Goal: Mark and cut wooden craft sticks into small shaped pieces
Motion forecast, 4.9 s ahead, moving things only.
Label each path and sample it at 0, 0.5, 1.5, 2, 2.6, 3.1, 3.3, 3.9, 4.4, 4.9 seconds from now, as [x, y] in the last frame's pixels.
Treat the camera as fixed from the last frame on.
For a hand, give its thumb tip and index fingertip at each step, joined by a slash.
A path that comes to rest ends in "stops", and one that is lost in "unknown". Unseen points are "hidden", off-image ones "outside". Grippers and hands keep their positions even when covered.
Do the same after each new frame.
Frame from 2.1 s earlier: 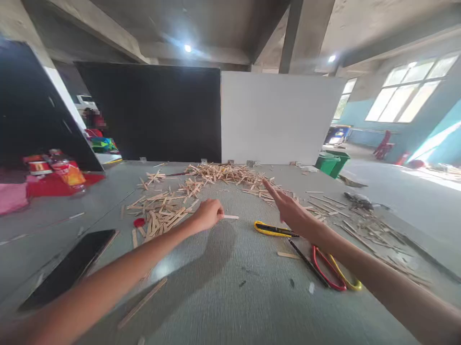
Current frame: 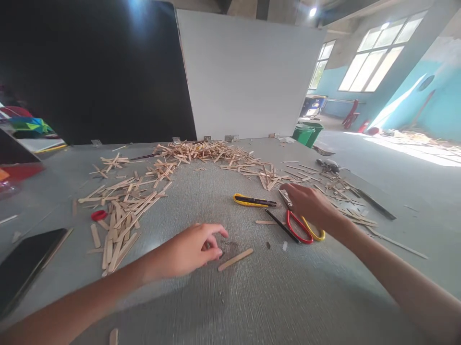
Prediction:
wooden craft stick: [236, 259] [240, 260] [233, 246] stops
black pen: [283, 226] [287, 235] [243, 226] [242, 229] [243, 224] stops
left hand: [221, 247]/[228, 240] [223, 262]/[230, 270] [219, 259]/[229, 256] [220, 260]/[228, 253] [232, 277]/[237, 256] [228, 280]/[236, 256] [224, 282]/[236, 256] [219, 286]/[236, 257] stops
right hand: [288, 194]/[279, 196] [277, 214]/[268, 217] [227, 239]/[243, 241] [233, 237]/[249, 243] stops

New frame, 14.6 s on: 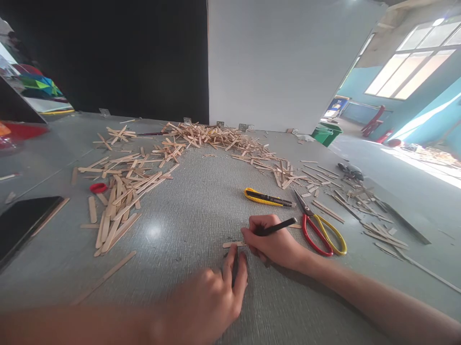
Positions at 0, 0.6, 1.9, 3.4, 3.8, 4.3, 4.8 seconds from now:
wooden craft stick: [236, 243] [235, 244] [234, 243] [218, 233] [226, 235] [238, 239] [239, 239]
black pen: [272, 228] [272, 228] [210, 203] stops
yellow and black utility knife: [267, 198] [267, 198] hidden [279, 250] [280, 254] [290, 239] [286, 238]
left hand: [221, 285]/[243, 257] [218, 286]/[242, 259] [236, 265]/[239, 246] [238, 270]/[232, 239] [241, 276]/[237, 245] [245, 281]/[249, 249] [244, 279]/[251, 246]

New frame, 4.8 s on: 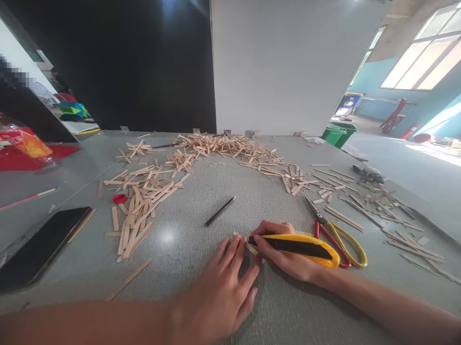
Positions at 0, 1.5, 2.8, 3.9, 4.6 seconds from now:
yellow and black utility knife: [296, 247] [293, 246] [295, 249] [303, 263] [305, 268]
left hand: [255, 289]/[261, 254] [256, 290]/[259, 257] [254, 288]/[261, 266] [249, 287]/[256, 276] [248, 293]/[256, 274]
right hand: [253, 237]/[256, 248] [250, 237]/[253, 248] [252, 238]/[257, 252] [257, 244]/[258, 254] [259, 245]/[265, 258]

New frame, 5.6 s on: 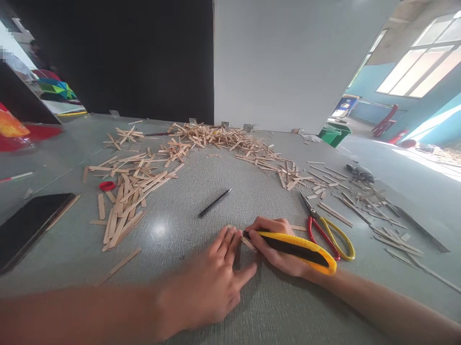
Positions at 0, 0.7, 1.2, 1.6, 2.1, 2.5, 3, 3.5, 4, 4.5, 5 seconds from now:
wooden craft stick: [246, 241] [236, 234] [246, 244] [244, 242] [244, 242] [245, 242] [244, 242] [246, 244] [249, 238] [253, 228] [253, 228]
yellow and black utility knife: [293, 249] [293, 250] [295, 244] [292, 246] [292, 245] [291, 245] [292, 246] [296, 248] [297, 246] [300, 238] [296, 253]
left hand: [243, 286]/[251, 263] [243, 275]/[244, 250] [243, 277]/[243, 250] [242, 278]/[247, 245] [241, 279]/[247, 248] [245, 286]/[257, 262] [250, 313]/[259, 261] [244, 306]/[258, 258] [241, 303]/[262, 257] [238, 302]/[264, 255] [242, 310]/[263, 254]
right hand: [249, 232]/[253, 245] [250, 229]/[251, 238] [250, 229]/[251, 239] [248, 235]/[246, 241] [248, 235]/[246, 241] [247, 233]/[248, 243] [249, 236]/[254, 249] [250, 238]/[260, 251] [253, 235]/[252, 241] [258, 226]/[268, 244] [254, 225]/[258, 237]

